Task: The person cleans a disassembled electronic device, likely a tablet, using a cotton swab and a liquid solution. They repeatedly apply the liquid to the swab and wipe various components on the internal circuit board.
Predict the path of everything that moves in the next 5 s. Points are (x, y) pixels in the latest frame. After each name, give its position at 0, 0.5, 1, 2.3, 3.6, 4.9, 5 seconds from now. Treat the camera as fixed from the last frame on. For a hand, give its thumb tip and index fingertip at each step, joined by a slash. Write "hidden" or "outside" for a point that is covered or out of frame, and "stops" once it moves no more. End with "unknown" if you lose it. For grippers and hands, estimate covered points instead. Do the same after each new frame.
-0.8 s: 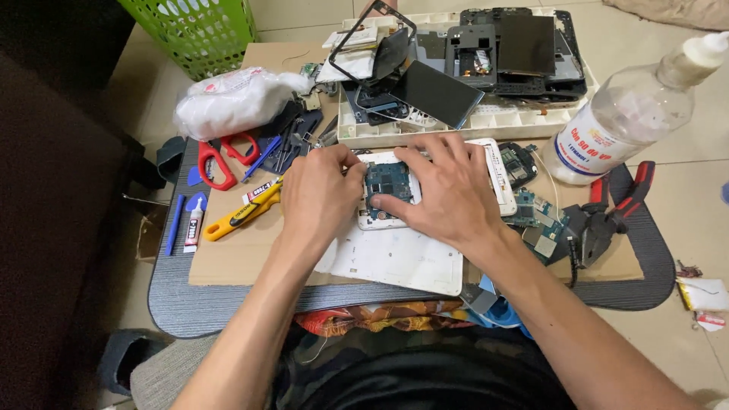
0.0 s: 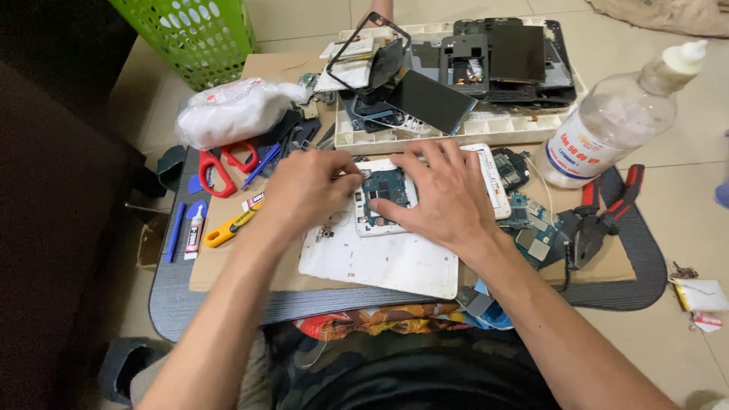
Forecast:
small white cotton wad: (364, 174) (367, 173) (369, 171) (374, 174) (380, 182) stops
left hand: (354, 180)/(355, 181) (351, 175)/(359, 175) (353, 176)/(359, 175) (356, 178)/(360, 178) (365, 190)/(366, 193) (368, 185)/(372, 182) (364, 188)/(368, 185)

